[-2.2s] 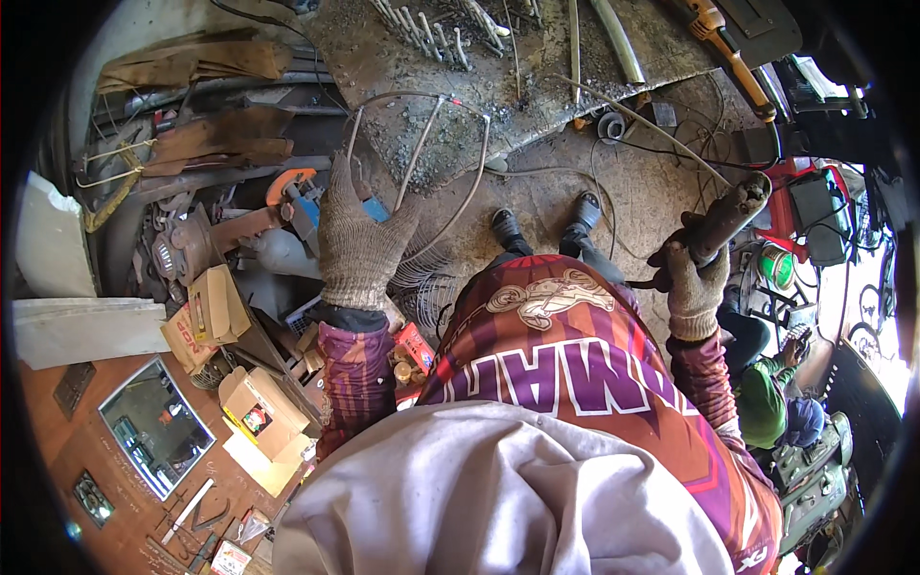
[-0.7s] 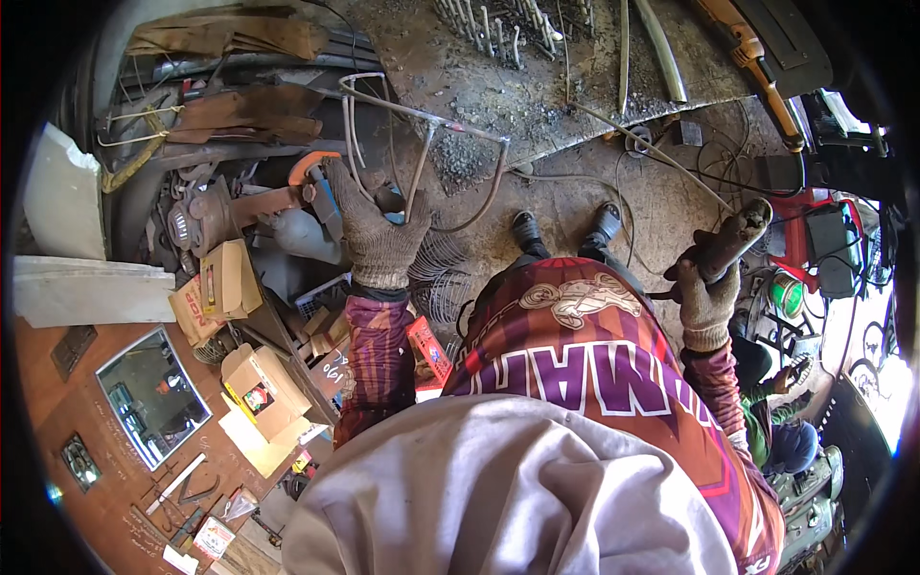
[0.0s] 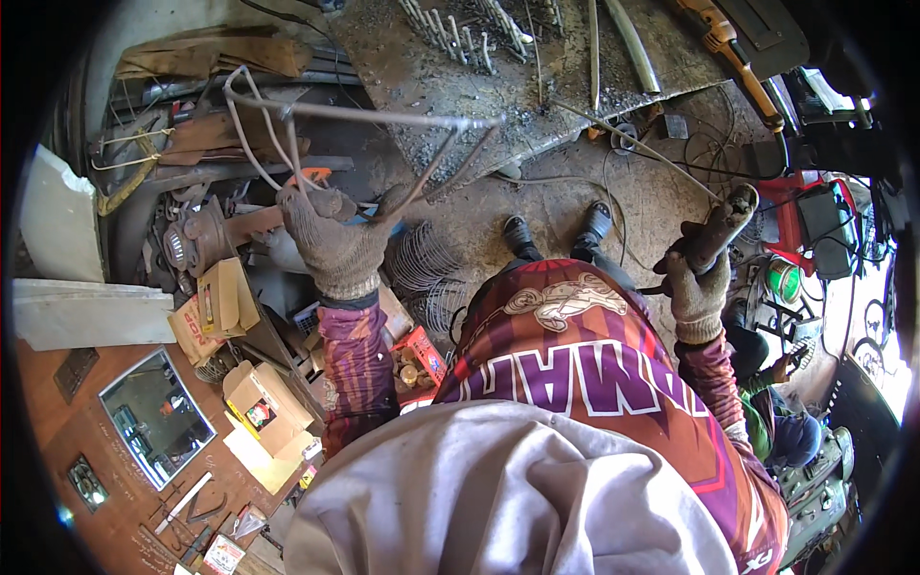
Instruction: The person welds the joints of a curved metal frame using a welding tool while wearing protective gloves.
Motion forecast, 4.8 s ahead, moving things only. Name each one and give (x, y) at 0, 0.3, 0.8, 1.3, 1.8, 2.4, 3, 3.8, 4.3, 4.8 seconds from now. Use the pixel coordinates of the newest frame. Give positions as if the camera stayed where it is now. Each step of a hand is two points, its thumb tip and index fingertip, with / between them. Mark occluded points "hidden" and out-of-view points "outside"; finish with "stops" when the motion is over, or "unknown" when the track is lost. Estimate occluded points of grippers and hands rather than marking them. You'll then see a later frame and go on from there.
curved metal rod frame: (359, 144) (360, 127) (411, 121) (405, 143) (297, 158) (366, 155) (394, 164) (430, 175) (428, 173) (424, 163)
welding electrode holder with rod: (720, 230) (725, 234) (732, 232) (739, 230) (729, 217) (733, 216) (737, 218) (740, 225) (738, 225) (728, 222)
left hand: (388, 193)/(306, 171) (404, 196)/(330, 164) (429, 217)/(374, 140) (394, 196)/(310, 135) (227, 215)/(293, 147) (275, 194)/(367, 146) (297, 203)/(391, 162) (327, 196)/(390, 185) (301, 191)/(379, 176) (298, 184)/(341, 165)
right hand: (672, 253)/(684, 226) (678, 257)/(690, 230) (681, 255)/(693, 227) (687, 250)/(701, 222) (686, 238)/(697, 210) (690, 238)/(702, 210) (689, 241)/(701, 214) (688, 244)/(702, 219) (685, 248)/(698, 221) (678, 250)/(691, 222)

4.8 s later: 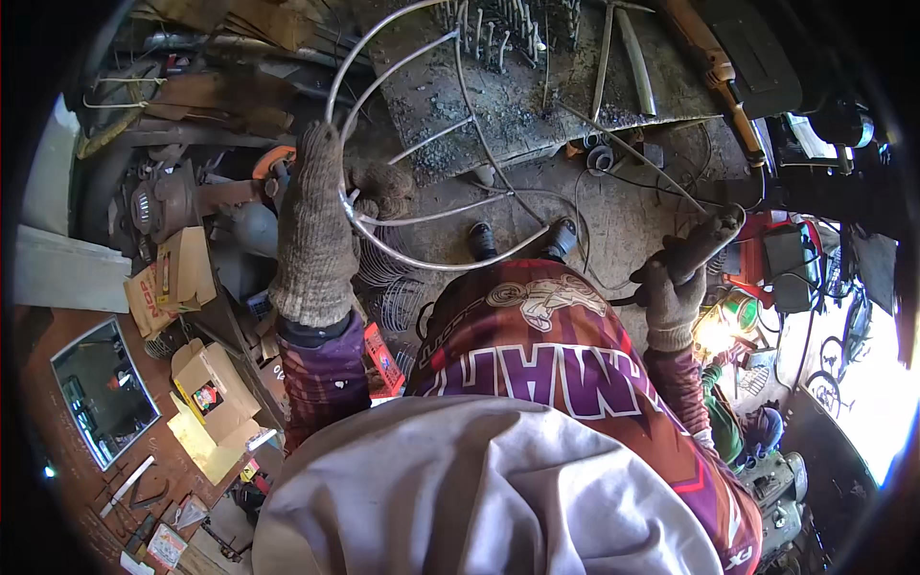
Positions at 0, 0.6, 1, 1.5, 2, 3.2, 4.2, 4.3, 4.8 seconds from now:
curved metal rod frame: (425, 144) (441, 129) (428, 141) (433, 136) stops
welding electrode holder with rod: (703, 243) (680, 238) (665, 238) (648, 235) (647, 233) (641, 231) (635, 240) (646, 228) (644, 239)
left hand: (298, 139)/(339, 134) (367, 104)/(353, 69) (344, 93)/(323, 68) (357, 116)/(358, 73) (356, 98)/(352, 72) (377, 102)/(359, 55) (361, 93)/(352, 75) (364, 97)/(354, 77) (356, 95)/(352, 79)
right hand: (653, 264)/(667, 240) (631, 263)/(643, 239) (624, 266)/(634, 234) (611, 263)/(621, 234) (610, 261)/(620, 231) (607, 258)/(616, 227) (602, 259)/(610, 228) (608, 255)/(619, 225) (611, 261)/(620, 227)

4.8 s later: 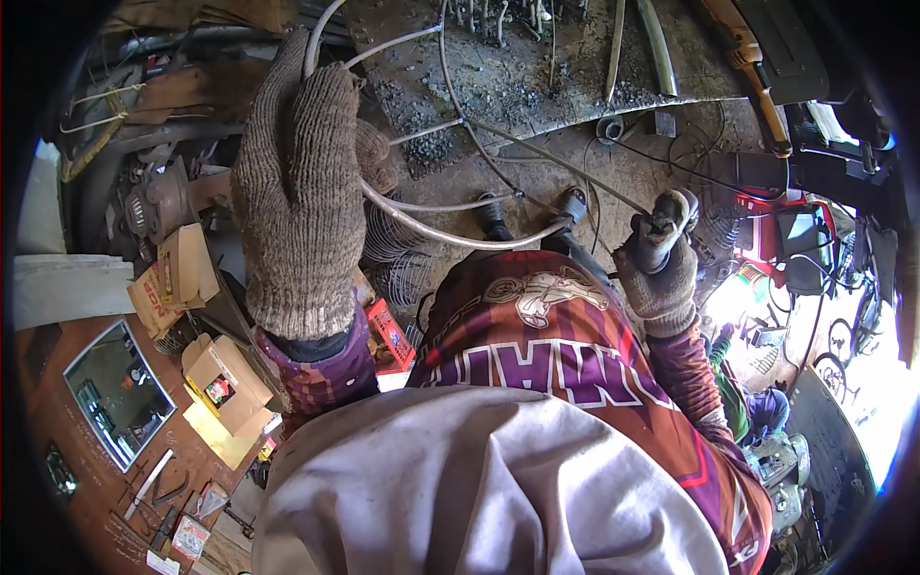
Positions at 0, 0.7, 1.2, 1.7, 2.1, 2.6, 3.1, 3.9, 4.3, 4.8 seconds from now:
welding electrode holder with rod: (660, 230) (667, 225) (658, 220) (669, 225) (664, 218) (658, 215) (655, 213) (663, 216) (657, 214) (654, 209)
left hand: (323, 97)/(320, 75) (326, 87)/(318, 65) (229, 144)/(247, 89) (334, 90)/(331, 73) (338, 99)/(319, 69) (304, 110)/(279, 67) (299, 104)/(276, 65) (312, 97)/(317, 69) (324, 103)/(321, 60) (336, 128)/(335, 75)
right hand: (624, 252)/(634, 216) (626, 248)/(636, 213) (623, 245)/(633, 211) (630, 248)/(641, 215) (623, 245)/(636, 210) (618, 242)/(629, 209) (618, 233)/(629, 193) (620, 247)/(633, 210) stops

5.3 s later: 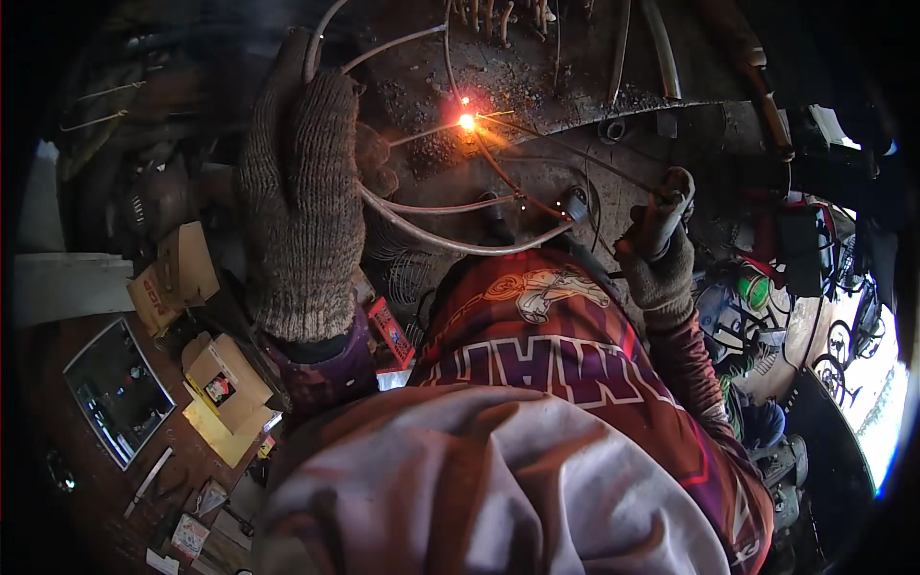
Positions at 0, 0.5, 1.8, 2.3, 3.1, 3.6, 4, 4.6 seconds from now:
curved metal rod frame: (420, 134) (414, 138) (353, 115) (385, 105) (386, 103) (387, 106) stops
welding electrode holder with rod: (664, 211) (667, 210) (695, 225) (671, 223) (658, 206) (658, 204) (674, 213) (661, 208)
left hand: (329, 89)/(339, 104) (316, 101)/(322, 91) (261, 190)/(259, 151) (288, 159)/(311, 122) (272, 206)/(333, 153) (304, 172)/(265, 113) (327, 178)/(319, 140) (272, 226)/(342, 155)
right hand: (622, 245)/(637, 209) (622, 244)/(637, 210) (643, 253)/(652, 224) (627, 254)/(639, 219) (619, 240)/(631, 203) (618, 233)/(628, 199) (624, 232)/(643, 195) (621, 244)/(633, 207)

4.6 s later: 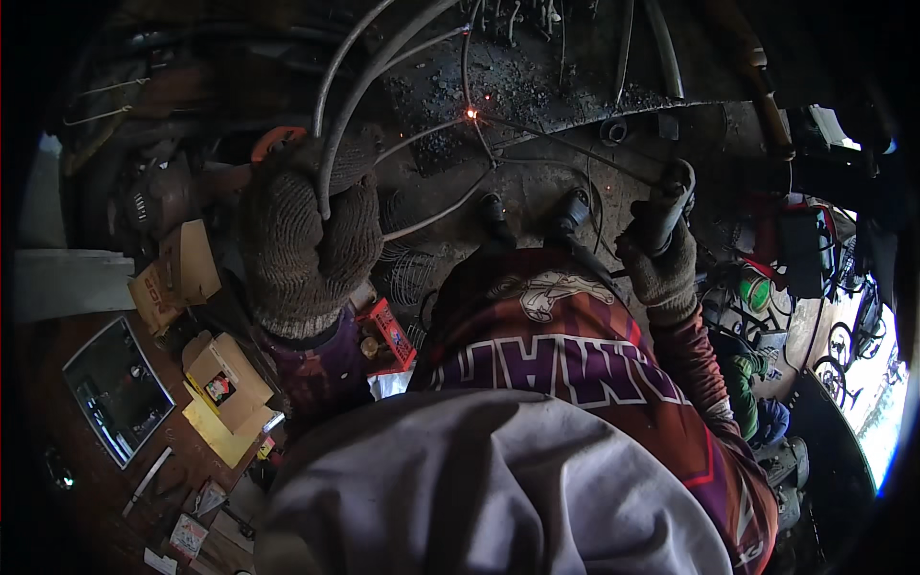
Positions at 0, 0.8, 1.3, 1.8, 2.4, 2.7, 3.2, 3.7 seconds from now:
curved metal rod frame: (400, 103) (395, 107) (398, 104) (387, 107) (388, 109) (387, 105) (386, 103) (376, 105)
welding electrode holder with rod: (664, 206) (660, 203) (656, 205) (666, 211) (655, 208) (650, 208) (675, 218) (683, 219)
left hand: (283, 213)/(354, 145) (294, 188)/(327, 154) (317, 169)/(306, 121) (314, 197)/(329, 143) (334, 198)/(332, 158) (328, 181)/(312, 147) (320, 168)/(318, 130) (294, 164)/(303, 136)
right hand: (625, 242)/(636, 205) (615, 247)/(633, 203) (620, 243)/(631, 205) (621, 245)/(639, 204) (613, 245)/(628, 209) (609, 245)/(628, 205) (624, 241)/(661, 190) (634, 250)/(657, 209)

